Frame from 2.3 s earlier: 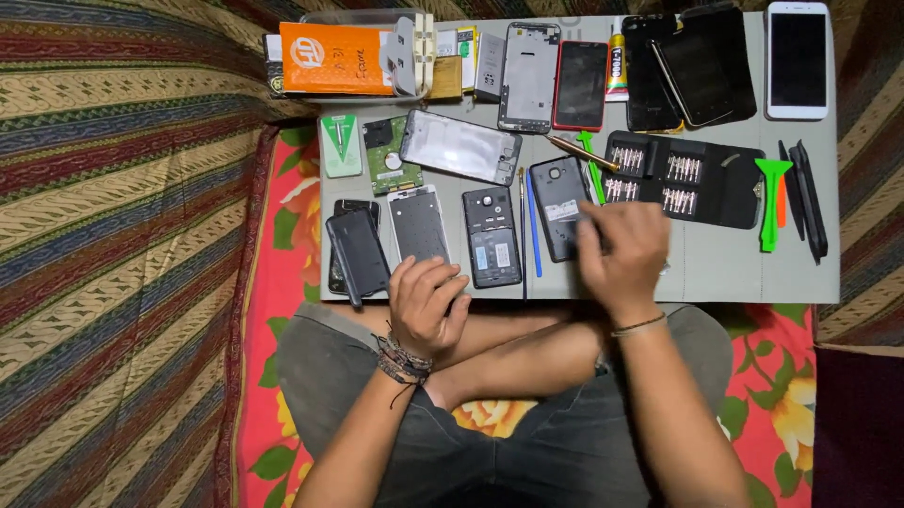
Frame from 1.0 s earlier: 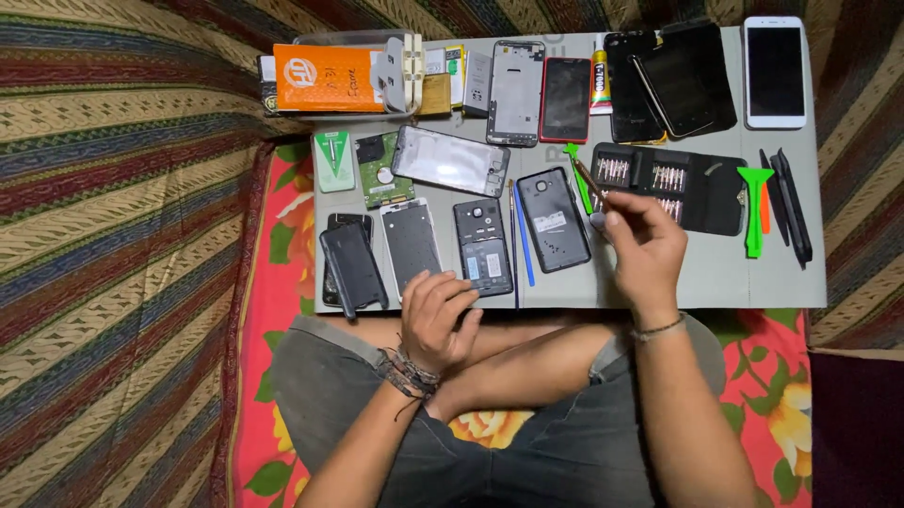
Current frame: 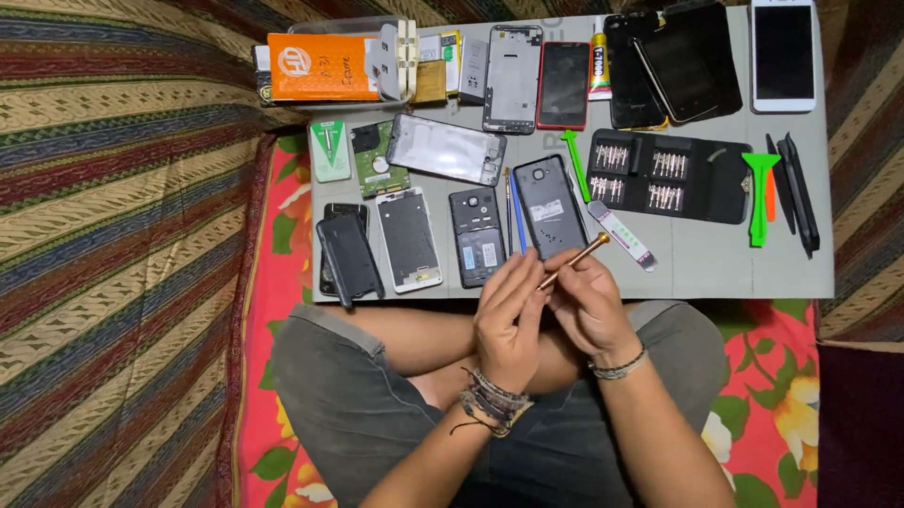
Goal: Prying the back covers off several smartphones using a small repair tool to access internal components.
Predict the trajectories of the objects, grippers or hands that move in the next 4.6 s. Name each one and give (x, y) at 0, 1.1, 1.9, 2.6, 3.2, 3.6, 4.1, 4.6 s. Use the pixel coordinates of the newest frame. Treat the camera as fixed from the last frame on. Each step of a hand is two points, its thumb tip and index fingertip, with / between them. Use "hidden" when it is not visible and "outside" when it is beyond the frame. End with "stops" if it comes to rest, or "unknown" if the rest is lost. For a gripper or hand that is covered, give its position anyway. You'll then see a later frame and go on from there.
copper precision screwdriver: (572, 262) (642, 237) (639, 236) (640, 238) (628, 260) (528, 375) (517, 396) (549, 389)
left hand: (543, 289)/(543, 259) (542, 220)/(544, 216) (538, 208)/(532, 208) (536, 208)/(531, 210) (468, 252)/(475, 254) (440, 333)/(451, 322) (437, 374)/(439, 365) (461, 388)/(457, 371)
right hand: (564, 268)/(551, 265) (634, 229)/(621, 220) (632, 229)/(619, 221) (631, 230)/(618, 223) (604, 251)/(604, 238) (509, 364)/(517, 349) (497, 391)/(504, 376) (526, 389)/(531, 374)

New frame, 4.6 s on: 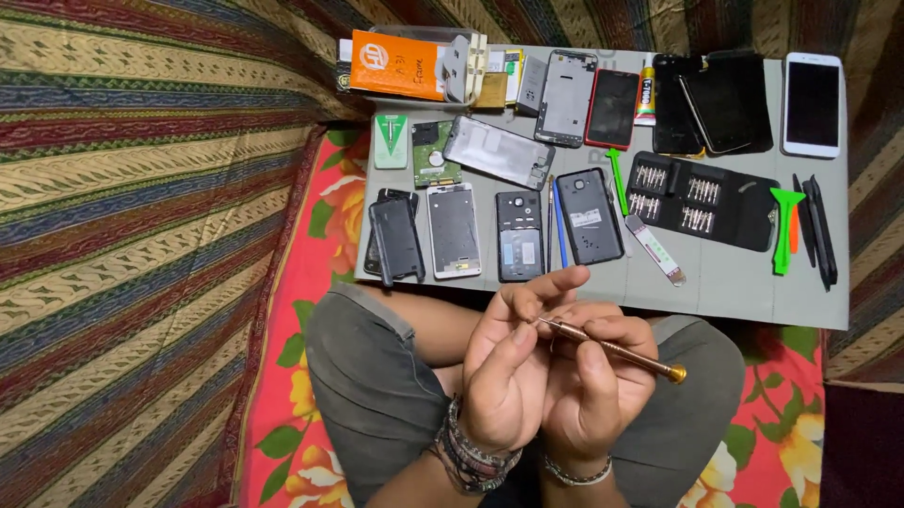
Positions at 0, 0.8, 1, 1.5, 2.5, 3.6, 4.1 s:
copper precision screwdriver: (610, 347) (603, 350) (601, 342) (571, 302) (582, 313) (580, 304) (578, 304)
left hand: (534, 336)/(533, 320) (533, 336)/(528, 325) (529, 331)/(527, 321) (504, 293)/(508, 285) (506, 308)/(506, 305) (509, 292)/(509, 292) (510, 292)/(512, 296)
right hand: (581, 354)/(588, 340) (579, 350)/(581, 337) (579, 344)/(582, 331) (551, 301)/(552, 289) (553, 308)/(558, 301) (572, 289)/(557, 297) (569, 290)/(553, 299)

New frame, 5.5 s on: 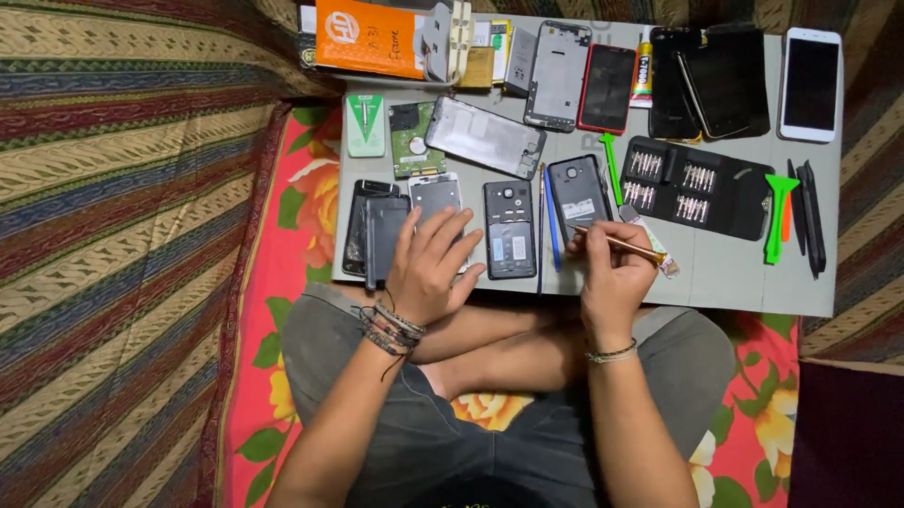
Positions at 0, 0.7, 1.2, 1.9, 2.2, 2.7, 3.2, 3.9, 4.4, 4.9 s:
copper precision screwdriver: (621, 244) (626, 251) (608, 269) (581, 287) (583, 287) (580, 285) (564, 277) (556, 267) (549, 262) (553, 273)
left hand: (486, 263)/(481, 229) (475, 267)/(458, 214) (513, 306)/(518, 274) (517, 305)/(527, 268) stops
right hand: (595, 226)/(597, 228) (606, 231)/(608, 232) (583, 262)/(588, 254) (555, 280)/(558, 277) (558, 277)/(559, 275) (554, 276)/(556, 275) (542, 271)/(548, 270) (527, 254)/(582, 220) (532, 250)/(610, 240) (565, 266)/(568, 239)

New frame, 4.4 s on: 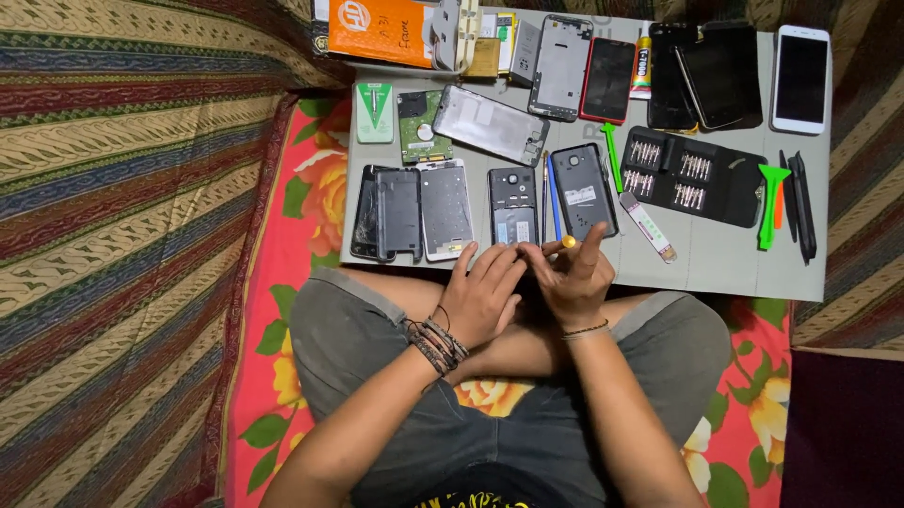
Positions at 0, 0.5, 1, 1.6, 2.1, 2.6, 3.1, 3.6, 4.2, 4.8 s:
copper precision screwdriver: (551, 247) (556, 254) (550, 253) (552, 251) (554, 250) (671, 214) (663, 219) (663, 221) (661, 226) (614, 176)
left hand: (517, 293)/(523, 258) (518, 295)/(529, 255) (516, 293)/(527, 254) (515, 293)/(526, 254) (515, 292)/(526, 253) (554, 265)/(556, 230) (591, 224)/(593, 220) (599, 204)/(598, 204) (534, 188)/(537, 181) (517, 191)/(501, 179)
right hand: (534, 237)/(610, 223) (567, 248)/(570, 220) (557, 245)/(563, 237) (541, 255)/(570, 242) (556, 256)/(570, 245) (678, 216)/(680, 210) (674, 222)/(671, 218) (673, 223)/(670, 221) (672, 229)/(669, 224) (620, 185)/(623, 169)

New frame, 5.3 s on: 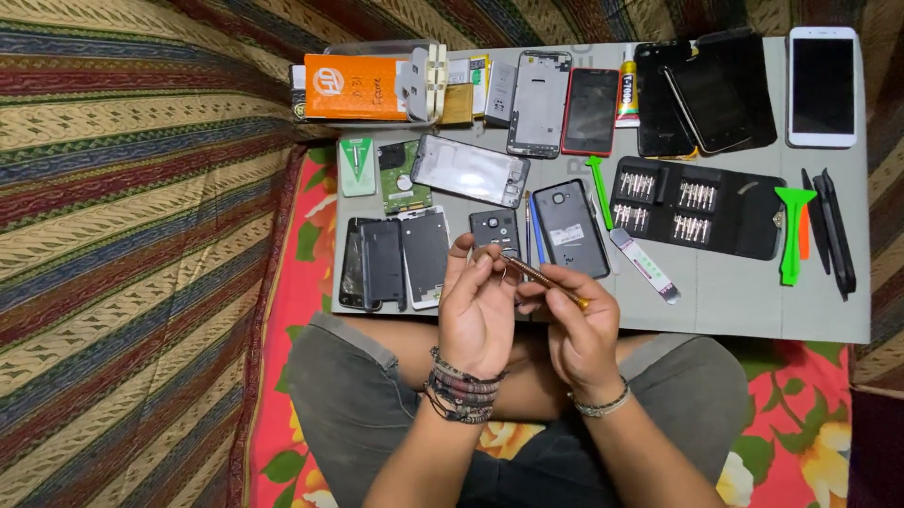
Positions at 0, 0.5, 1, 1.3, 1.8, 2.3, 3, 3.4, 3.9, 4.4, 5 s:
copper precision screwdriver: (544, 281) (529, 294) (528, 309) (525, 307) (523, 308) (522, 310) (519, 308) (520, 308) (525, 294) (547, 235) (527, 212)
left hand: (484, 260)/(466, 239) (477, 266)/(465, 244) (484, 280)/(454, 266) (481, 282)/(451, 268) (482, 283)/(450, 272) (485, 286)/(451, 269) (479, 287)/(449, 265) (482, 289)/(453, 265) (497, 278)/(461, 246) (480, 261)/(473, 232) (499, 284)/(488, 235)
right hand: (555, 293)/(547, 270) (537, 309)/(530, 284) (536, 317)/(525, 298) (540, 314)/(518, 297) (544, 311)/(516, 299) (537, 316)/(512, 304) (538, 316)/(511, 301) (539, 316)/(514, 299) (524, 301)/(524, 282) (544, 242)/(546, 227) (522, 218)/(527, 207)

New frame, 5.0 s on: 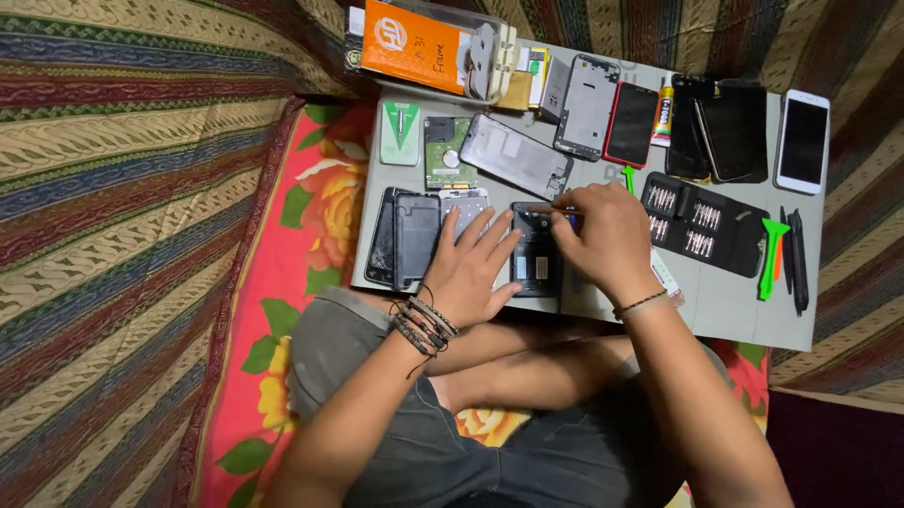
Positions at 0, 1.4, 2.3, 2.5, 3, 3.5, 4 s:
copper precision screwdriver: (559, 213) (542, 202) hidden hidden hidden hidden hidden
right hand: (555, 218)/(559, 208) (548, 204)/(553, 194) (544, 195)/(555, 189) stops

